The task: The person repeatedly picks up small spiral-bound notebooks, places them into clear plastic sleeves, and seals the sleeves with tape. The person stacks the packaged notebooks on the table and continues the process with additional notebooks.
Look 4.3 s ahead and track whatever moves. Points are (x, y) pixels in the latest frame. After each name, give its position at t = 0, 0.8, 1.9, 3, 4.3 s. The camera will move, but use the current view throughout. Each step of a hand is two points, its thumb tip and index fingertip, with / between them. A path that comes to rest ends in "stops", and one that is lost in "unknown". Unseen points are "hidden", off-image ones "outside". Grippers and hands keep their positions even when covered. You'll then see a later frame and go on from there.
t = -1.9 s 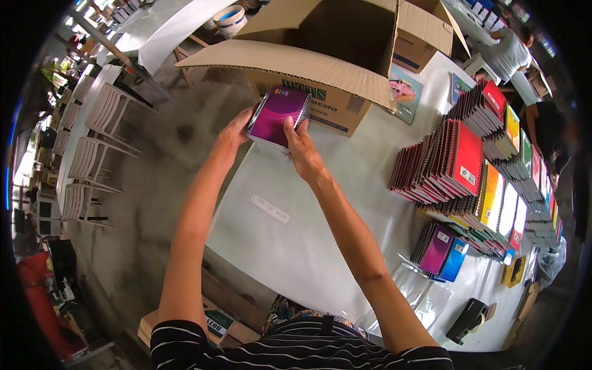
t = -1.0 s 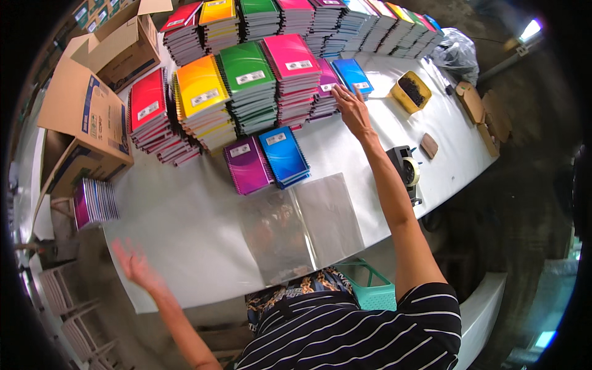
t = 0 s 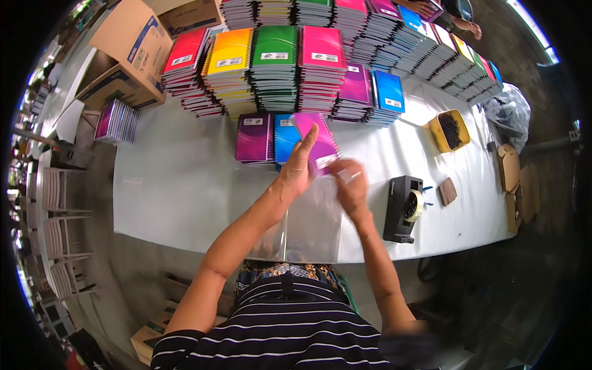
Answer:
stack of assorted spiral notebooks: (316, 143) (232, 168) (268, 140) (242, 127) (186, 136)
left hand: (310, 131)/(324, 133) (213, 154)/(242, 150) (253, 130)/(265, 124) (223, 121)/(239, 115) (167, 139)/(184, 132)
right hand: (343, 169)/(338, 165) (267, 160)/(275, 163) (327, 70)/(320, 57) (298, 64)/(287, 48) (192, 61)/(184, 55)

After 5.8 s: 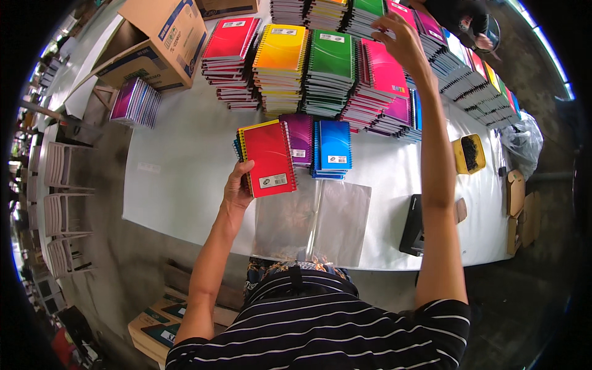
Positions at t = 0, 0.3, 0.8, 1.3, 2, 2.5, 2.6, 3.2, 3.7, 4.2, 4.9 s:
stack of assorted spiral notebooks: (266, 159) (261, 159) (258, 172) (288, 179) (333, 189) (341, 205) (332, 206) (323, 211) (319, 209) (319, 211) (315, 217)
left hand: (250, 161)/(262, 150) (244, 162)/(256, 152) (239, 165)/(254, 159) (265, 171)/(284, 168) (314, 178)/(325, 177) (302, 185)/(331, 186) (299, 191)/(329, 190) (312, 227)/(304, 178) (308, 224)/(308, 186) (304, 224)/(305, 191) (306, 212)/(305, 207)
right hand: (377, 36)/(374, 30) (300, 163)/(296, 144) (308, 153)/(297, 151) (350, 146)/(365, 141) (429, 124)/(442, 133) (355, 187)/(350, 155) (352, 189)/(365, 158) (314, 236)/(339, 193) (313, 227)/(333, 198) (314, 228)/(331, 199) (321, 217)/(332, 217)

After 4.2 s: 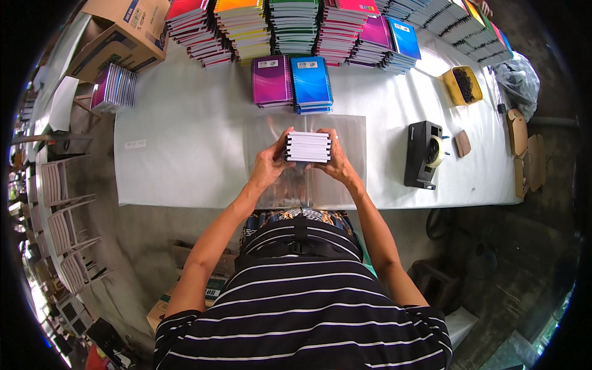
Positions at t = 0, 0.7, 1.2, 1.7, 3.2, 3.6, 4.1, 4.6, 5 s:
clear plastic wrapping sheet: (306, 169) (306, 169) (306, 169) (305, 161) (312, 161) (310, 158) (304, 166) (297, 164) (295, 167)
left hand: (295, 165)/(289, 130) (296, 155)/(294, 149) (298, 153)/(295, 147) (278, 160)/(274, 142) (308, 163)/(293, 143) (305, 165)/(293, 139) (301, 168)/(291, 147) (265, 175)/(263, 158) (275, 192)/(272, 172)
right hand: (305, 167)/(318, 134) (312, 155)/(325, 155) (313, 154)/(323, 154) (359, 170)/(368, 172) (305, 191)/(299, 179) (310, 109)/(304, 103) (317, 174)/(309, 169) (315, 172)/(308, 166) (305, 171)/(305, 168)

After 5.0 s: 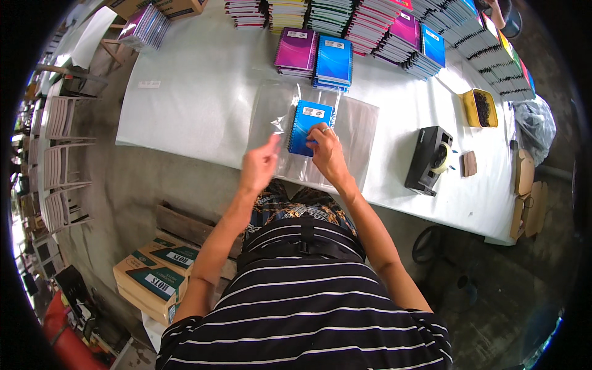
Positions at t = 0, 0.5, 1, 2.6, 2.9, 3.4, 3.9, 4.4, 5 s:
clear plastic wrapping sheet: (301, 130) (308, 129) (308, 132) (314, 135) (315, 134) (314, 135) (313, 131) (312, 133) (315, 137)
left hand: (274, 155)/(276, 134) (292, 91)/(314, 91) (303, 126)/(294, 111) (316, 125)/(331, 126) (317, 127)/(332, 126) (311, 125)/(353, 100) (307, 122)/(356, 98) (307, 124)/(352, 95) (314, 121)/(357, 95)
right hand: (309, 143)/(310, 139) (305, 140)/(309, 141) (300, 140)/(311, 142) (335, 160)/(310, 143) (335, 160)/(310, 143) (372, 161)/(367, 149) (434, 187)/(430, 188) (432, 211)/(435, 210) (318, 137)/(327, 131)

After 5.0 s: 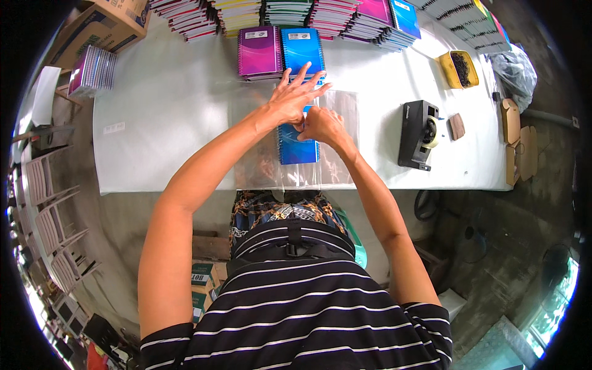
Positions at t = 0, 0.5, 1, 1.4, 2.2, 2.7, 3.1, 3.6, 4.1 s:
clear plastic wrapping sheet: (299, 139) (300, 136) (301, 132) (300, 132) (300, 134) (301, 125) (302, 133) stops
left hand: (293, 122)/(333, 86) (300, 116)/(312, 76) (288, 148)/(273, 109) (282, 153)/(266, 118) (291, 141)/(296, 127) (293, 125)/(300, 112) (281, 146)/(305, 117) (274, 144)/(306, 122) (266, 141)/(300, 119)
right hand: (301, 138)/(310, 130) (301, 140)/(322, 127) (302, 154)/(326, 113) (309, 155)/(330, 119) (311, 139)/(313, 130) (313, 131)/(312, 119) (317, 135)/(305, 128) (427, 159)/(428, 161) (420, 177)/(417, 174)

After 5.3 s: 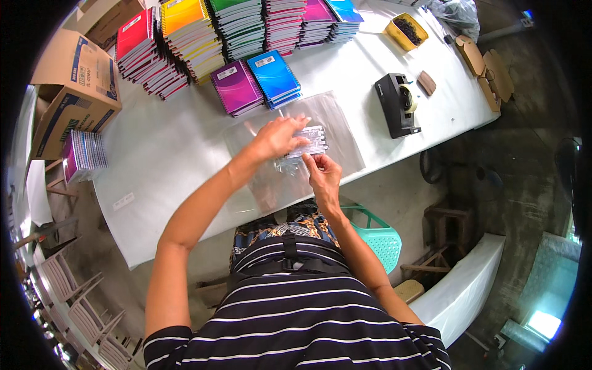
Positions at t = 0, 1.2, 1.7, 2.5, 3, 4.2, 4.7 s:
stack of assorted spiral notebooks: (305, 143) (288, 153) (279, 155) stops
clear plastic wrapping sheet: (303, 146) (287, 151) (279, 155) (285, 152) (281, 153) stops
left hand: (305, 141)/(307, 115) (262, 139)/(256, 117) (253, 176)/(245, 157) (272, 176)/(273, 155) stops
right hand: (305, 156)/(307, 163) (316, 152)/(315, 151) (293, 176)/(296, 169) (312, 166)/(312, 149) (298, 171)/(292, 150) (299, 179)/(288, 154) (294, 171)/(282, 153)

